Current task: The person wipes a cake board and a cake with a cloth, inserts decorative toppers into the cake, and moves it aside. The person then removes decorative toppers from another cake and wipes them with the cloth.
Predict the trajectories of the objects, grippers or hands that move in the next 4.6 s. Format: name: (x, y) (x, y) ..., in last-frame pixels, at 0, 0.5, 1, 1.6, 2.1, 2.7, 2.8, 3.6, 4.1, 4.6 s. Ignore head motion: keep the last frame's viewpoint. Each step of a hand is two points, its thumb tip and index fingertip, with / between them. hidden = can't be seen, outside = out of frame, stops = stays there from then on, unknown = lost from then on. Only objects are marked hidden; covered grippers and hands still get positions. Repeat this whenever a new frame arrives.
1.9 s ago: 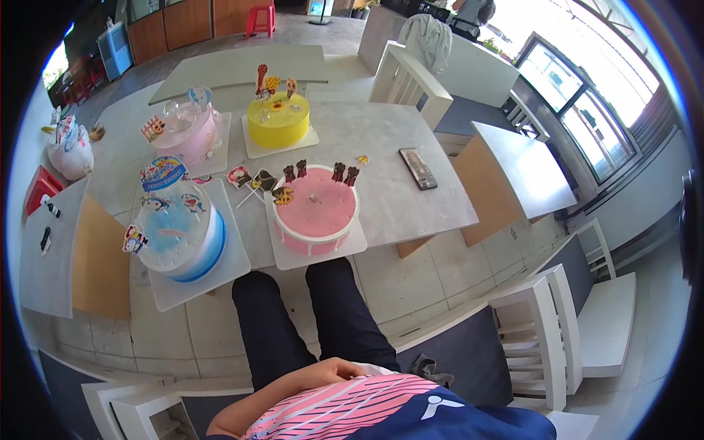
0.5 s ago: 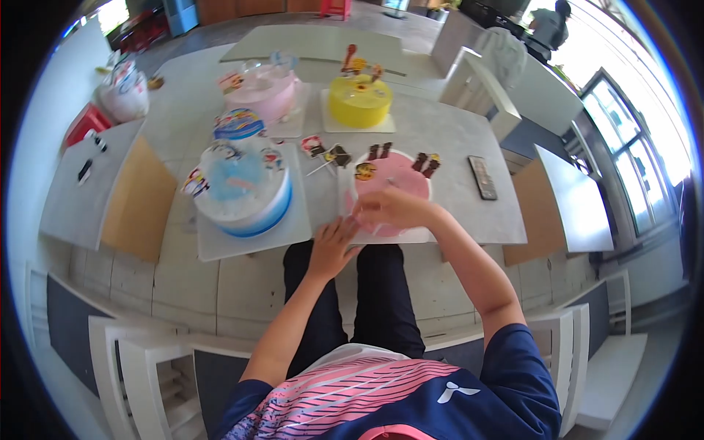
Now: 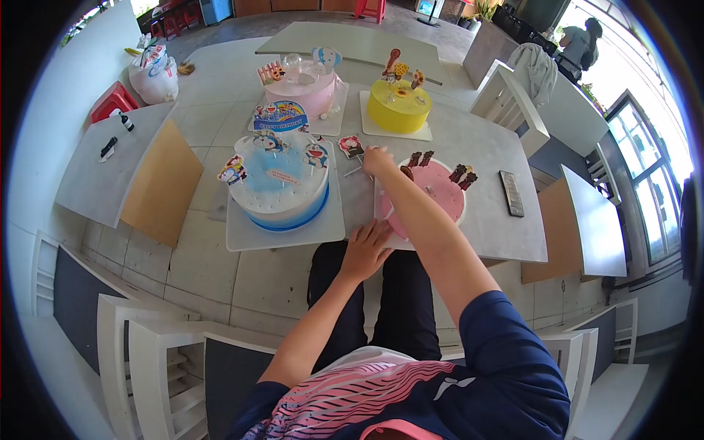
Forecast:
dark handbag topper: (373, 145) (365, 134) (471, 142) (487, 170) (466, 176) (465, 178) (463, 179) (457, 193) stops
left hand: (390, 250)/(391, 228) (390, 250)/(390, 228) (387, 250)/(393, 228) (385, 250)/(394, 229) (389, 250)/(395, 229) (389, 248)/(394, 229) (390, 248)/(394, 229) (389, 249)/(394, 227) (384, 237)/(381, 221) (408, 181)/(407, 171)
right hand: (366, 157)/(368, 149) (360, 144)/(368, 126) (463, 149)/(467, 130) (482, 174)/(486, 161) (465, 183)/(463, 171) (464, 184)/(462, 174) (464, 184)/(462, 175) (499, 176)/(501, 172) (474, 176)/(482, 162) (462, 186)/(465, 180)

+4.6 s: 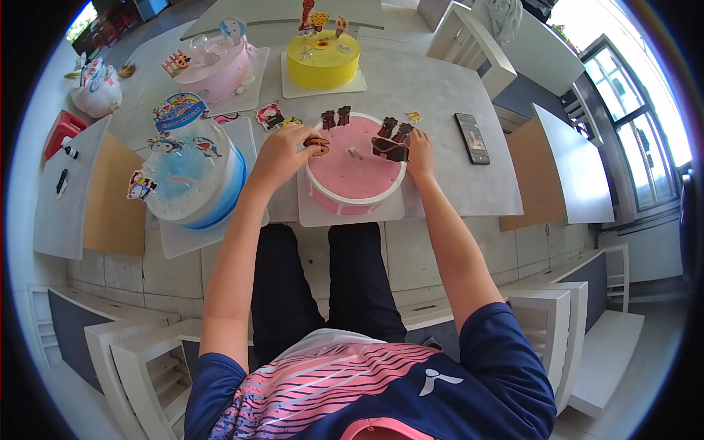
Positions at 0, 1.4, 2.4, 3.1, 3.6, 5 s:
pink flower bouquet topper with black base: (271, 115) (275, 101) (314, 125) (325, 126) (316, 136) (339, 150)
left hand: (318, 149)/(316, 137) (277, 94)/(268, 89) (319, 115)/(315, 105) (333, 120)/(332, 108) (323, 128)/(322, 114) (340, 162)/(348, 129)

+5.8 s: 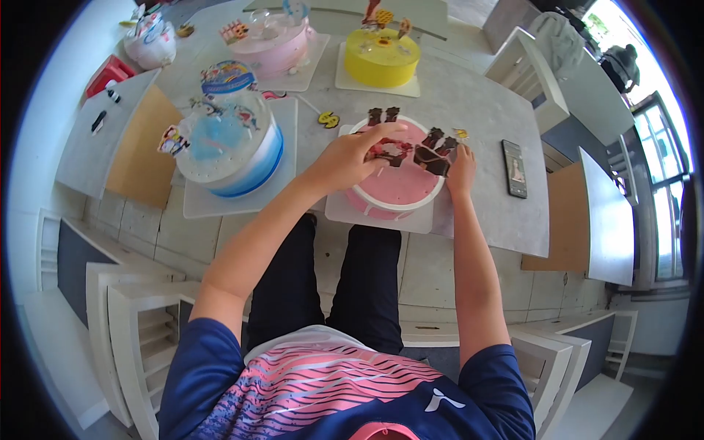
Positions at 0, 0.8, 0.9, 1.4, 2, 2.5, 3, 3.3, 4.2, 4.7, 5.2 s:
pink flower bouquet topper with black base: (388, 152) (392, 157) (396, 164) (402, 133) (470, 168) (460, 161) (429, 180) (431, 180) (434, 183) stops
gold dollar sign topper: (329, 120) (329, 120) (329, 120) (329, 120) (329, 120) (329, 120) (329, 120) (329, 120) (329, 120) (354, 81) (396, 27)
left hand: (381, 167)/(398, 132) (381, 169)/(379, 159) (374, 166)/(373, 153) (344, 195)/(333, 166) stops
right hand: (451, 153)/(455, 147) (387, 175)/(397, 157) (389, 176)/(394, 163) (403, 151)/(406, 146) (459, 176)/(463, 172) (452, 173)/(455, 180) (427, 190)/(431, 184) (435, 187)/(438, 177) (299, 117)/(302, 108) (332, 126)/(336, 119) (389, 39)/(379, 30)

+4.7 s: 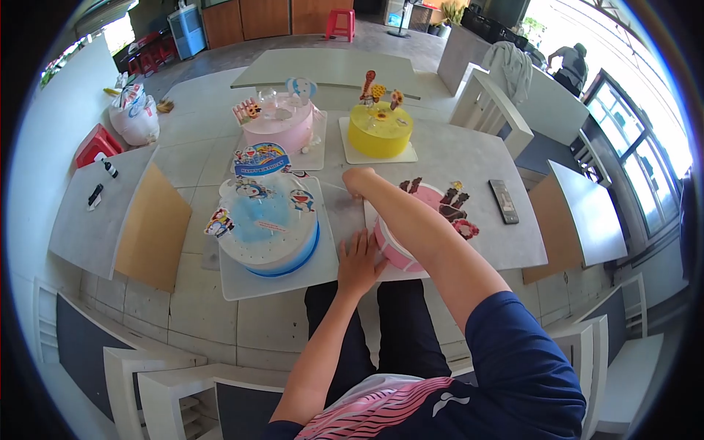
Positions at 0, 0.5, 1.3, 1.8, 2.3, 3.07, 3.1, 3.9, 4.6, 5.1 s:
pink cake with white trim on its board: (416, 227) (416, 227) (416, 227) (416, 227) (416, 227) (416, 227) (416, 227) (416, 227) (453, 219) (457, 147)
dark handbag topper: (452, 213) (452, 213) (452, 213) (452, 213) (452, 213) (452, 213) (452, 213) (452, 213) (491, 210) (480, 131)
pink flower bouquet topper with black base: (465, 229) (465, 229) (465, 229) (465, 229) (465, 229) (465, 229) (465, 229) (465, 229) (504, 229) (486, 135)
gold dollar sign topper: (395, 210) (395, 210) (395, 210) (395, 210) (395, 210) (395, 210) (395, 210) (395, 210) (435, 206) (442, 120)
gold dollar sign topper: (378, 159) (415, 111) (455, 160) (437, 180) (429, 189) (427, 188) (427, 189) (435, 198) (472, 181) (470, 116)
right hand: (355, 199)/(357, 192) (412, 122)/(401, 114) (454, 170)/(452, 161) (438, 192)/(435, 183) (431, 199)/(437, 189) (432, 196)/(436, 190) (432, 196)/(436, 190) (472, 280)/(467, 280) (469, 264)/(465, 265) (466, 172)/(464, 172)

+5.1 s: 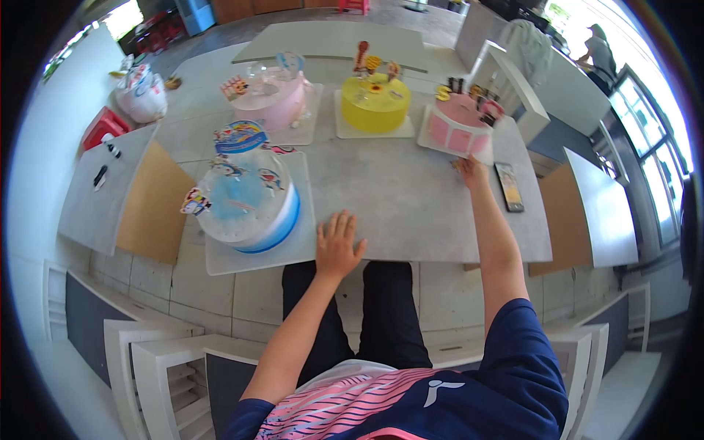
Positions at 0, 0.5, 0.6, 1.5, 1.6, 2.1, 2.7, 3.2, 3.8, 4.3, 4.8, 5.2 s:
yellow cake on its board: (375, 104) (375, 104) (375, 104) (373, 106) (373, 108) (383, 164) (384, 193) stops
gray cloth: (452, 392) (452, 392) (452, 392) (452, 392) (452, 392) (452, 392) (452, 392) (452, 392) (486, 329) (398, 263) (398, 262) (390, 241)
small silver star topper: hidden hidden hidden hidden hidden (368, 143) (369, 207) (369, 207) (369, 207) (369, 207) (367, 216) (360, 198)
left hand: (362, 240)/(351, 217) (361, 240)/(351, 216) (362, 240)/(351, 217) (361, 241)/(350, 217) (361, 240)/(351, 217) (365, 242)/(348, 211) (354, 275)/(354, 248) (356, 276)/(360, 251) (350, 278)/(354, 251) (350, 267)/(345, 247) (371, 222)/(362, 216) (367, 205)/(362, 201)
right hand: (469, 152)/(467, 151) (472, 145)/(474, 151) (486, 149)/(492, 153) (355, 153)/(359, 140) (359, 157)/(363, 144) (372, 230)/(374, 218) (441, 335)/(441, 324) (437, 402)/(455, 394) (495, 326)/(493, 322) (400, 271)/(404, 261) (401, 270)/(404, 261) (397, 251)/(399, 241)

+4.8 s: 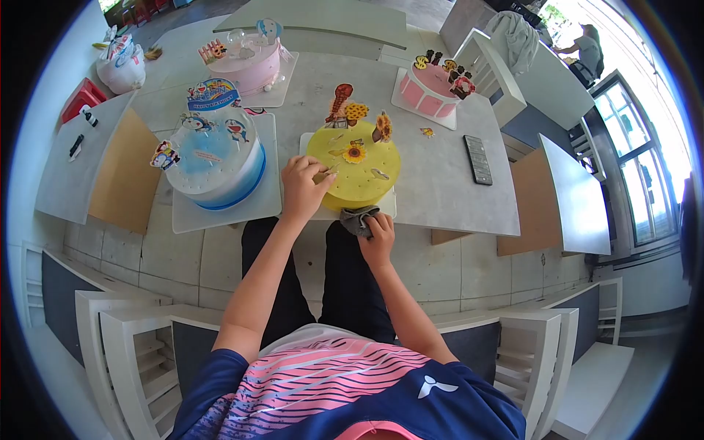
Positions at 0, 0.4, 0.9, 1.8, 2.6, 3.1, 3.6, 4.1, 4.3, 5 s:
gray cloth: (359, 220) (348, 198) (339, 206) (352, 213) (358, 213) (379, 213) (360, 228) (351, 230) (368, 226) (387, 246)
small silver star topper: (329, 172) (321, 148) (337, 200) (356, 227) (356, 222) (357, 224) (357, 227) (358, 230) (358, 231) (368, 207)
left hand: (332, 176)/(324, 170) (326, 153)/(322, 150) (342, 206)/(341, 203) (359, 235)/(358, 231) (355, 230)/(357, 227) (353, 230)/(354, 230) (358, 241)/(361, 237) (350, 244)/(351, 236) (353, 242)/(355, 235) (362, 209)/(367, 210)
right hand: (362, 228)/(365, 219) (358, 210)/(360, 199) (360, 210)/(352, 198) (370, 210)/(361, 209) (377, 219)/(373, 203) (390, 211)/(383, 203) (366, 228)/(367, 215) (355, 232)/(356, 219) (367, 219)/(369, 207) (409, 234)/(414, 224)

